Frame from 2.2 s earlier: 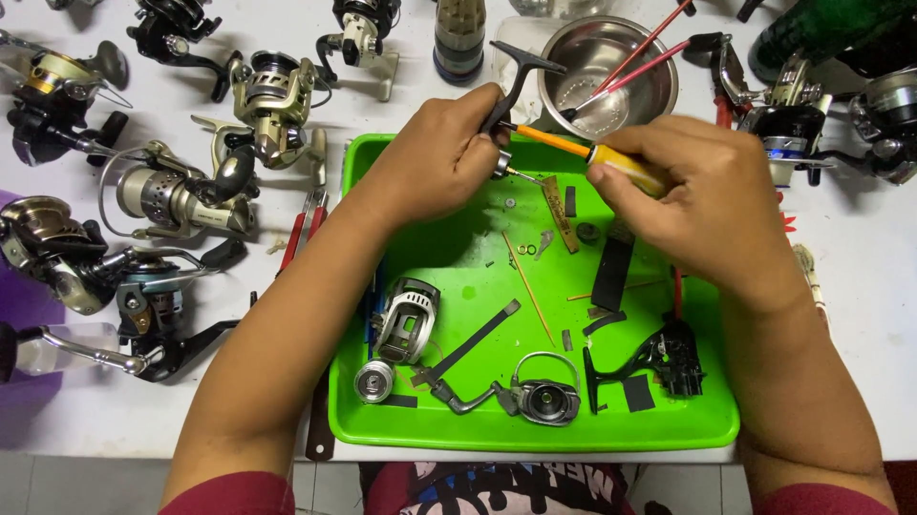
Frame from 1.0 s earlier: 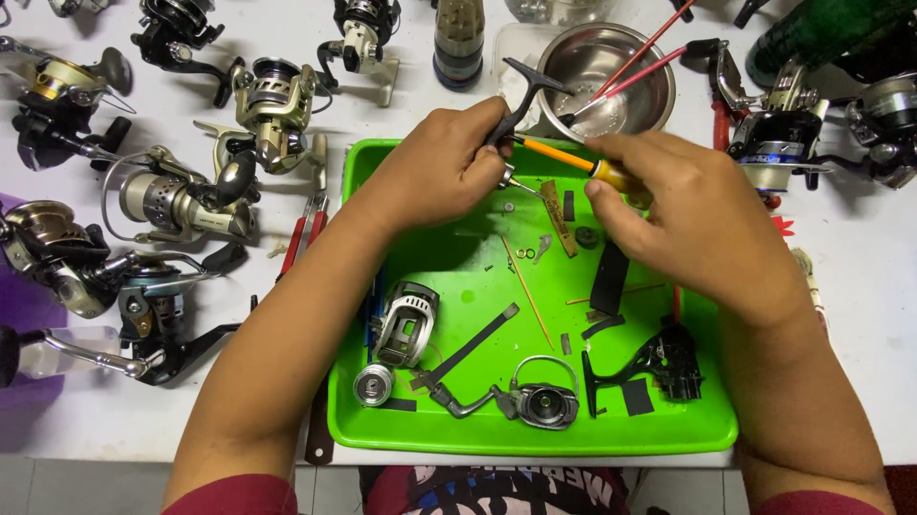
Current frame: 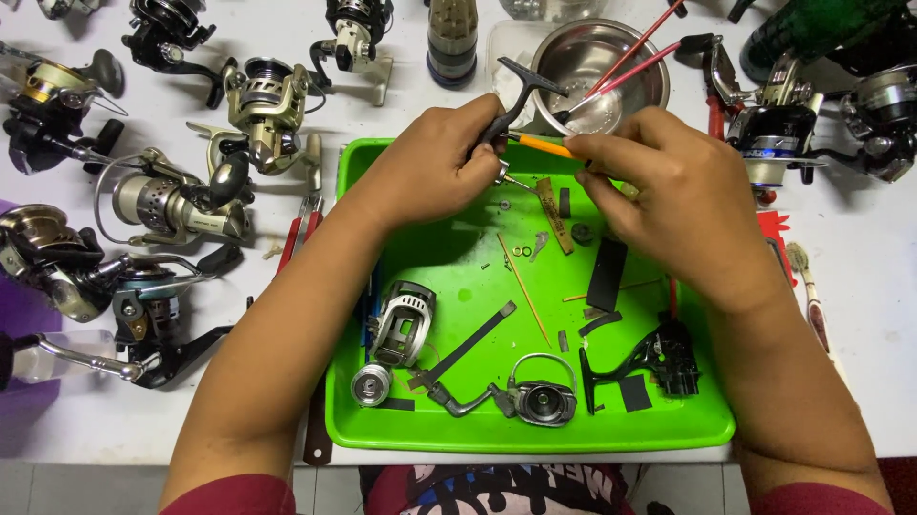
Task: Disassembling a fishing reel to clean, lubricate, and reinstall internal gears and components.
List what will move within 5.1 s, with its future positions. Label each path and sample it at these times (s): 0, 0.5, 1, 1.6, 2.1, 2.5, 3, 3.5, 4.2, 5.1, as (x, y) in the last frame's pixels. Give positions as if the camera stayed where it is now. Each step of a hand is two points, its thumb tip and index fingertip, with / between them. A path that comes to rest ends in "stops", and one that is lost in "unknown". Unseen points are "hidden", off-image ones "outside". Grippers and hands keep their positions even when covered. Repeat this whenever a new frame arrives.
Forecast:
dark grey reel body with foot: (493, 133) (483, 125) (487, 126) (488, 127) (489, 129) (495, 133) (499, 140) (500, 144) (499, 145) (528, 261)
yellow and orange screwdriver: (590, 163) (601, 154) (587, 164) (586, 166) (587, 166) (589, 169) (584, 172) (582, 169) (569, 244) (565, 297)
left hand: (484, 154)/(485, 147) (474, 142)/(489, 141) (480, 143)/(492, 144) (482, 145)/(492, 144) (483, 146)/(490, 145) (485, 154)/(495, 150) (490, 164)/(499, 154) (492, 166)/(503, 158) (493, 154)/(506, 158) (503, 283)/(530, 241)
right hand: (589, 171)/(575, 141) (600, 173)/(590, 138) (583, 185)/(570, 148) (582, 184)/(570, 150) (586, 181)/(574, 149) (588, 177)/(573, 143) (586, 180)/(579, 164) (582, 179)/(572, 154) (560, 263)/(560, 240) (568, 307)/(545, 227)

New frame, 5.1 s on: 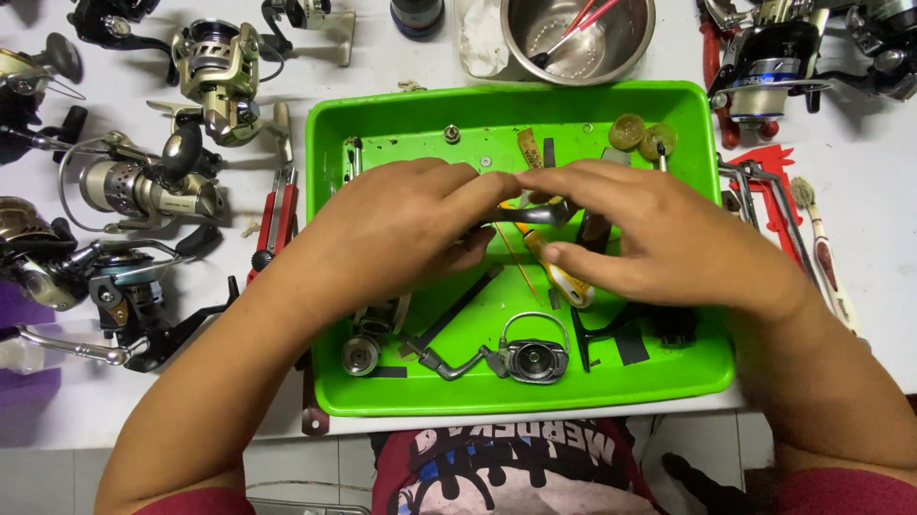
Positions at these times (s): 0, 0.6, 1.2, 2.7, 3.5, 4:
dark grey reel body with foot: (502, 215) (472, 169) (473, 175) (484, 171) (483, 190) (496, 187)
curved grey trim strip: hidden (467, 149) (469, 156) (474, 163) (479, 187) hidden
left hand: (479, 240)/(502, 193) (482, 204)/(491, 126) (494, 198)/(498, 138) (479, 169)/(486, 153) (499, 193)/(495, 182) (499, 189)/(496, 176)
right hand: (545, 259)/(515, 176) (530, 221)/(520, 195) (530, 217)/(523, 193) (533, 208)/(525, 189) (537, 213)/(534, 195) (535, 208)/(537, 191)

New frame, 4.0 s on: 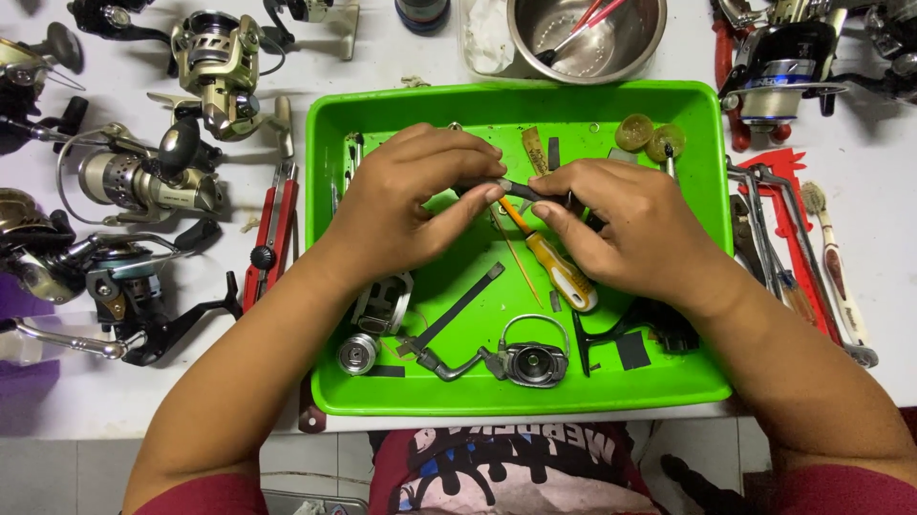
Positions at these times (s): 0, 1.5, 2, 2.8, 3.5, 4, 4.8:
dark grey reel body with foot: (499, 187) (495, 219) (496, 218) (490, 194) (496, 166) (315, 53) (367, 61)
left hand: (502, 190)/(499, 177) (493, 230)/(485, 208) (489, 223)/(488, 207) (506, 226)/(491, 161) (498, 199)/(489, 150) (340, 60)/(335, 67) (400, 85)/(384, 57)
right hand: (539, 210)/(541, 192) (539, 231)/(527, 228) (538, 232)/(527, 227) (555, 200)/(544, 201) (560, 170)/(551, 143) (431, 225)/(407, 207) (477, 283)/(474, 270)

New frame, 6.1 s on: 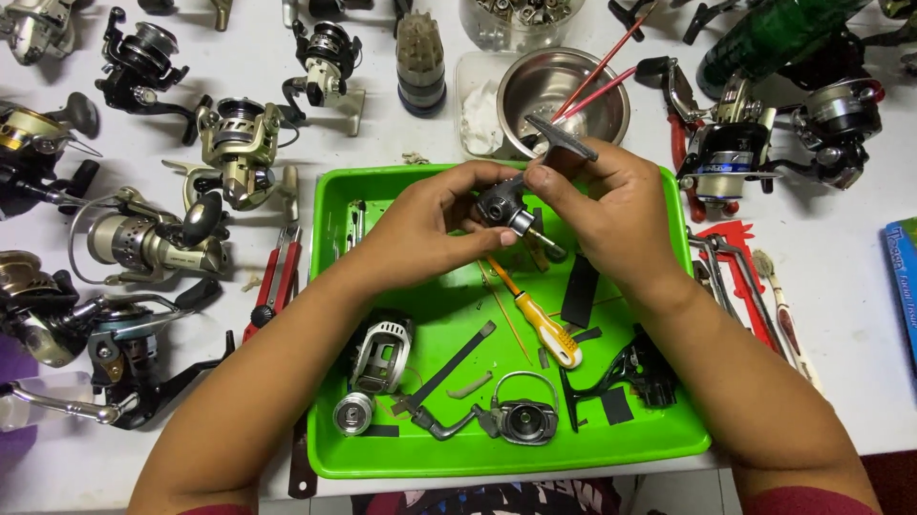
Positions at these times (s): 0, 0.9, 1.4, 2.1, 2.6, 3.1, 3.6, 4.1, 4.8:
dark grey reel body with foot: (507, 200) (481, 214) (486, 221) (486, 222) (491, 231) (453, 160) (460, 156) (469, 154) (459, 158)
yellow and orange screwdriver: (532, 310) (532, 310) (532, 310) (532, 310) (532, 310) (532, 310) (531, 320) (620, 182) (553, 196)
dark reel side cover: (499, 205) (491, 218) (497, 225) (491, 229) (495, 239) (458, 165) (464, 161) (472, 162) (463, 166)
left hand: (517, 240)/(520, 170) (470, 190)/(506, 182) (456, 192)/(508, 170) (475, 222)/(513, 161) (484, 225)/(520, 167) (449, 159)/(459, 114) (447, 159)/(446, 94) (461, 174)/(450, 99) (468, 182)/(455, 113)
right hand: (524, 169)/(539, 182) (492, 246)/(500, 185) (490, 246)/(486, 202) (496, 246)/(488, 200) (494, 250)/(495, 216) (541, 274)/(530, 259) (542, 294)/(523, 303) (628, 206)/(629, 173) (570, 219)/(563, 180)

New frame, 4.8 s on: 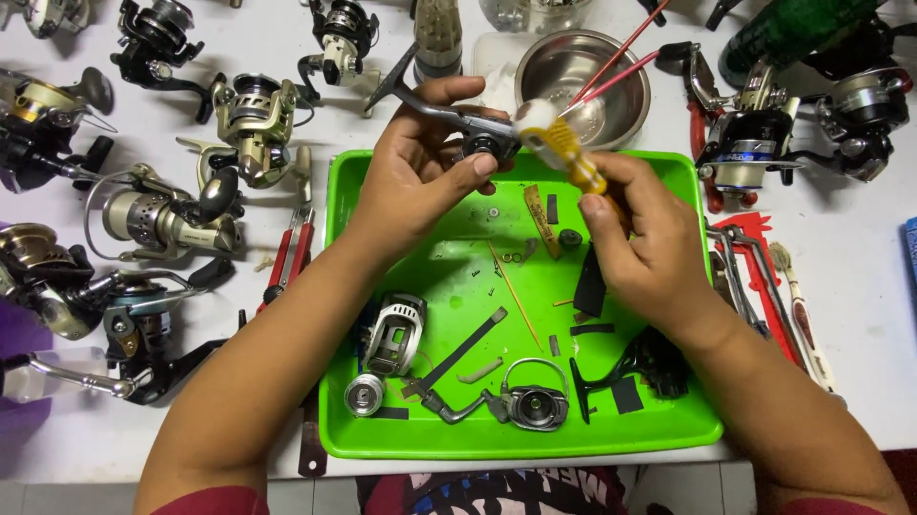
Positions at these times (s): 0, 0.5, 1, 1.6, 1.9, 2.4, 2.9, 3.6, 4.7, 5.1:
dark grey reel body with foot: (481, 136) (486, 148) (485, 127) (495, 136) (497, 143) (498, 153) (491, 135) (486, 142) (514, 197) (517, 199)
yellow and orange screwdriver: (582, 172) (594, 173) (628, 172) (592, 179) (607, 176) (581, 172) (608, 227) (593, 318) stops
dark reel side cover: (484, 145) (492, 159) (487, 133) (495, 139) (500, 147) (505, 164) (493, 141) (487, 147) (524, 205) (526, 205)
left hand: (490, 160)/(478, 90) (507, 177)/(499, 110) (480, 138)/(469, 99) (480, 136)/(477, 109) (496, 155)/(481, 98) (515, 183)/(489, 86) (492, 147)/(469, 76) (482, 149)/(470, 80) (528, 214)/(530, 175) (527, 218)/(531, 178)
right hand: (590, 202)/(584, 162) (597, 195)/(598, 155) (619, 194)/(639, 161) (589, 206)/(604, 166) (601, 201)/(615, 161) (590, 194)/(583, 157) (619, 235)/(605, 220) (613, 322)/(589, 303) (527, 216)/(574, 188) (529, 218)/(573, 189)

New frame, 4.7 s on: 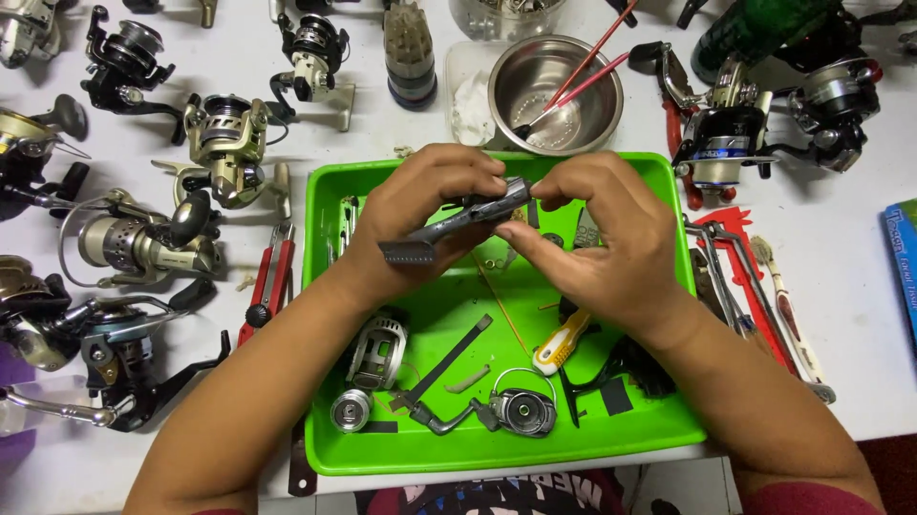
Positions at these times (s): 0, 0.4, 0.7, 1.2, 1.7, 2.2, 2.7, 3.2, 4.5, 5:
dark grey reel body with foot: (484, 209) (487, 210) (490, 212) (496, 200) (501, 199) (509, 196) (495, 190) (500, 219) (486, 199) (483, 198)
dark reel side cover: (494, 216) (495, 216) (499, 219) (505, 209) (510, 209) (517, 204) (501, 197) (507, 229) (525, 204) (538, 190)
left hand: (500, 225)/(498, 187) (498, 229)/(499, 189) (502, 235)/(504, 196) (507, 238)/(504, 181) (512, 239)/(511, 174) (512, 243)/(511, 169) (493, 205)/(500, 171) (494, 232)/(518, 192) (459, 199)/(501, 171) (460, 194)/(502, 163)
right hand: (498, 227)/(542, 197) (500, 229)/(541, 198) (503, 231)/(546, 205) (524, 212)/(546, 194) (537, 211)/(555, 193) (539, 212)/(556, 192) (609, 138)/(574, 201) (502, 249)/(492, 200) (519, 232)/(516, 177) (559, 206)/(533, 154)

